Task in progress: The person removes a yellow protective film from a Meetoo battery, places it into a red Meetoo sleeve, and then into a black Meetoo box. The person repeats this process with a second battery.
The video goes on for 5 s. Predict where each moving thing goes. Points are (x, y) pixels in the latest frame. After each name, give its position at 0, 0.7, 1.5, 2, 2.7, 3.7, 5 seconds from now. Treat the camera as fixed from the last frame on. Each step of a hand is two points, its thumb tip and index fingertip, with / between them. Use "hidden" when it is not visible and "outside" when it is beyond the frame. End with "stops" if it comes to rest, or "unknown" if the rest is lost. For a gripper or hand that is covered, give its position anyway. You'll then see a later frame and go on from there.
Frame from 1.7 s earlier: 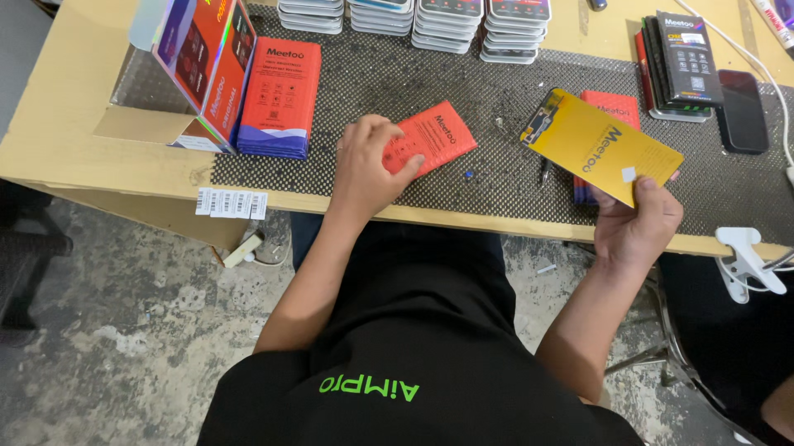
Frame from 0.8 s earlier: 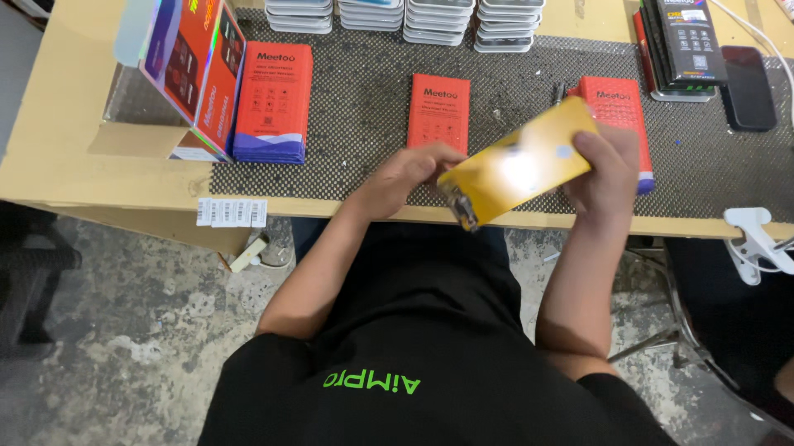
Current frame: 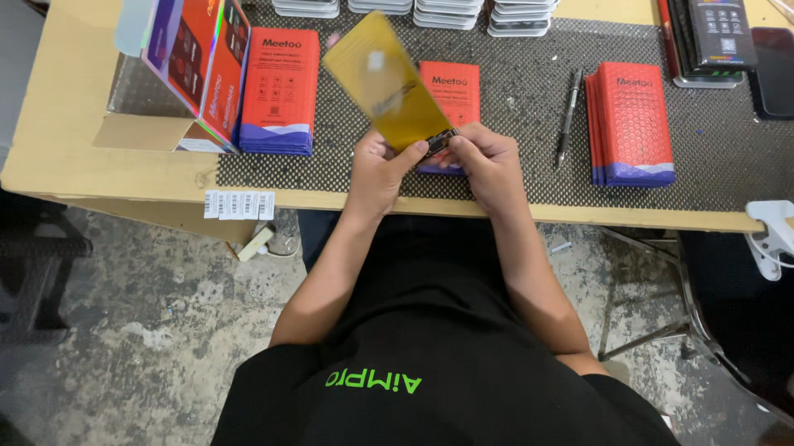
phone screen with yellow back and black front: (390, 87) (399, 136) (398, 130) (398, 129) (399, 128) (397, 125) (383, 118)
left hand: (433, 154)/(422, 128) (447, 173)/(441, 150) (442, 169)/(435, 137) (443, 171)/(435, 134) (441, 173)/(434, 134) (436, 160)/(432, 134) (424, 148)/(413, 118)
right hand: (455, 148)/(448, 142) (467, 150)/(466, 133) (467, 146)/(466, 129) (468, 144)/(468, 126) (467, 146)/(466, 126) (474, 152)/(466, 126) (423, 183)/(446, 113)

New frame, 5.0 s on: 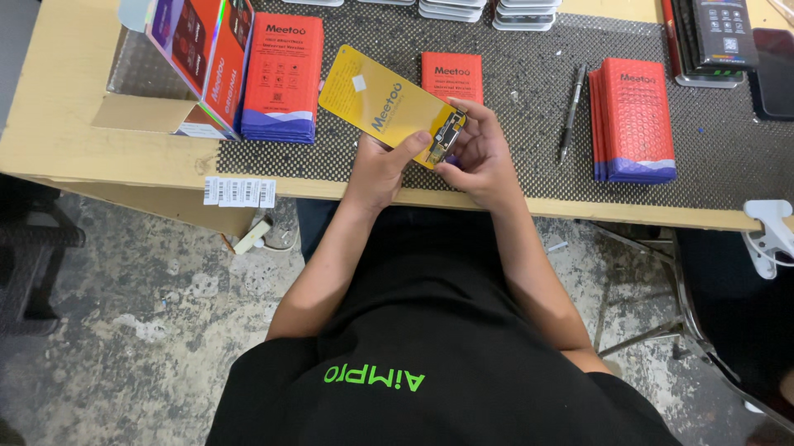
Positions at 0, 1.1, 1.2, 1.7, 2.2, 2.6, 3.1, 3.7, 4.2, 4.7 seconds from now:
phone screen with yellow back and black front: (390, 108) (417, 102) (418, 101) (437, 128) (460, 163) (461, 165) (459, 163) (442, 127) (488, 100) (490, 101)
left hand: (429, 140)/(419, 108) (435, 143)/(423, 112) (434, 144)/(422, 111) (435, 172)/(438, 119) (441, 207)/(470, 152) (437, 204)/(472, 155) (441, 204)/(469, 160) (435, 174)/(435, 103) (489, 209)/(488, 122) (479, 195)/(490, 161)
right hand: (428, 174)/(453, 104) (477, 144)/(466, 127) (475, 145)/(465, 129) (466, 154)/(464, 147) (525, 126)/(524, 124) (526, 126)/(504, 114) (519, 123)/(503, 104) (471, 135)/(482, 97) (490, 130)/(504, 89) (490, 131)/(506, 83)

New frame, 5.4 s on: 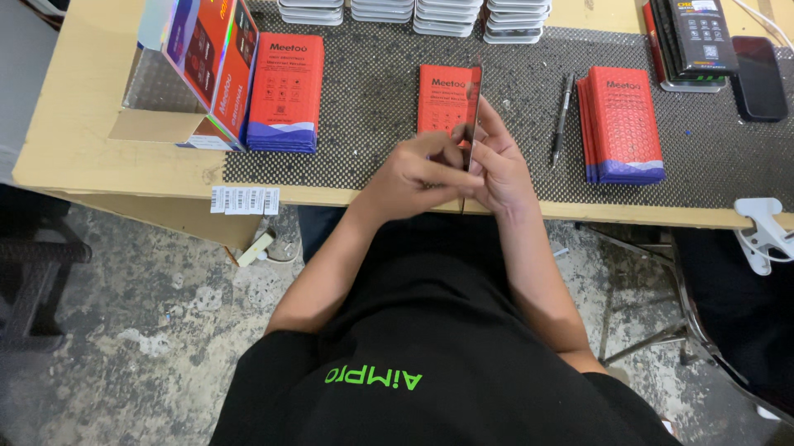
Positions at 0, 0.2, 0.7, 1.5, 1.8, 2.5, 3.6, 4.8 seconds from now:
phone screen with yellow back and black front: (471, 134) (465, 146) (459, 160) (478, 114) (477, 134) (455, 105) (441, 87) (455, 124)
left hand: (476, 200)/(481, 190) (475, 162)/(477, 154) (473, 98)/(483, 88) (456, 174)/(466, 166) (455, 180)/(458, 170) (406, 152)/(415, 148) (422, 156)/(417, 159) (401, 151)/(412, 140)
right hand: (468, 151)/(477, 101) (461, 162)/(469, 107) (468, 165)/(468, 111) (493, 134)/(492, 105) (505, 143)/(474, 107) (525, 116)/(525, 111) (460, 237)/(461, 230) (518, 181)/(514, 178)

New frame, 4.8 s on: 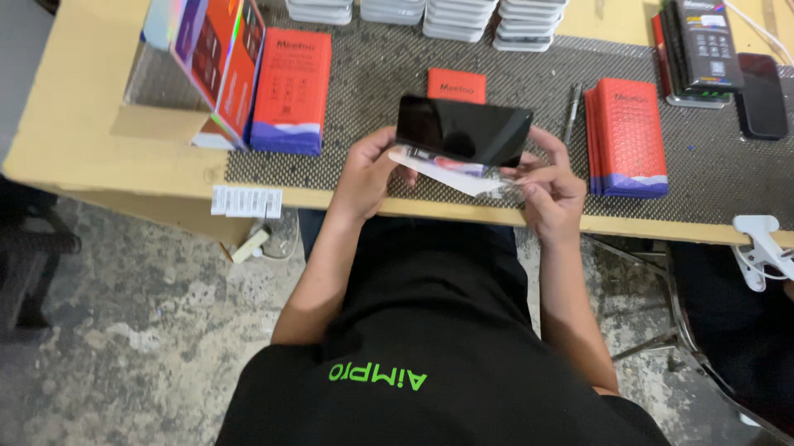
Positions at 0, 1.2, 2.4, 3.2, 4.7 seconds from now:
phone screen with yellow back and black front: (464, 131) (462, 132) (467, 137) (467, 148) (465, 174)
right hand: (525, 192)/(521, 188) (523, 191)/(518, 188) (528, 200)/(525, 199) (534, 176)/(542, 171) (532, 182)/(533, 181)

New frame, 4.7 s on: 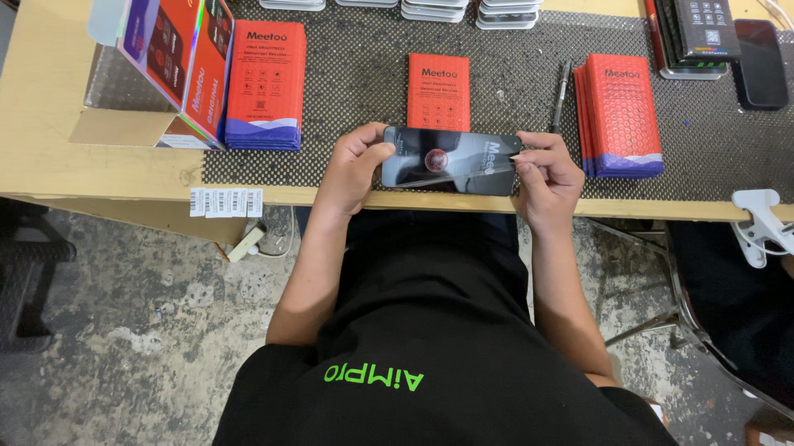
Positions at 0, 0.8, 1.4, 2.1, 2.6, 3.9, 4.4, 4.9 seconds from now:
right hand: (521, 166)/(521, 165) (538, 156)/(535, 157) (542, 155)/(543, 158) (538, 156)/(536, 157) (543, 155)/(541, 158) (545, 168)/(542, 166) stops

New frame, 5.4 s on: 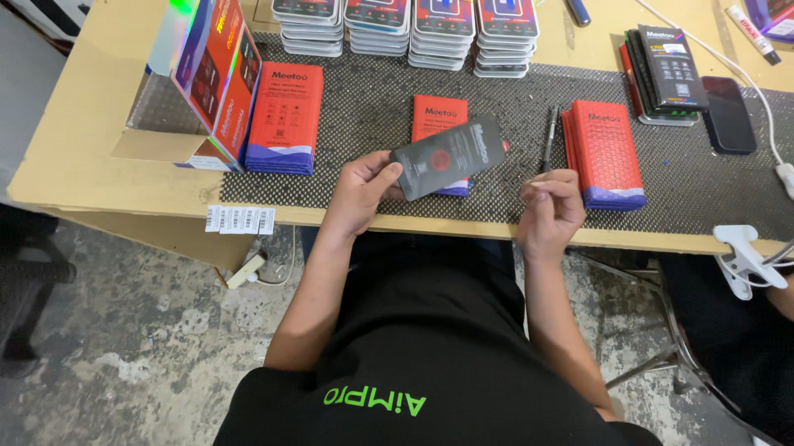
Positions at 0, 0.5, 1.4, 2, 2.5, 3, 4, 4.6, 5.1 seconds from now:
phone screen with yellow back and black front: (448, 157) (429, 120) (438, 128) (424, 115) (457, 111) (457, 125) (461, 127) stops
left hand: (400, 172)/(409, 163) (407, 181)/(396, 157) (406, 187)/(398, 164) (397, 182)/(383, 158) (429, 179)/(413, 150) (423, 185)/(412, 156) (441, 192)/(417, 148) (429, 184)/(418, 158) (420, 180)/(420, 157)
right hand: (539, 193)/(538, 195) (415, 227)/(396, 184) (456, 176)/(446, 132) (459, 166)/(452, 164) (458, 178)/(449, 158) (458, 176)/(451, 164) (448, 184)/(447, 175) (450, 188)/(447, 173) (452, 189)/(447, 174)

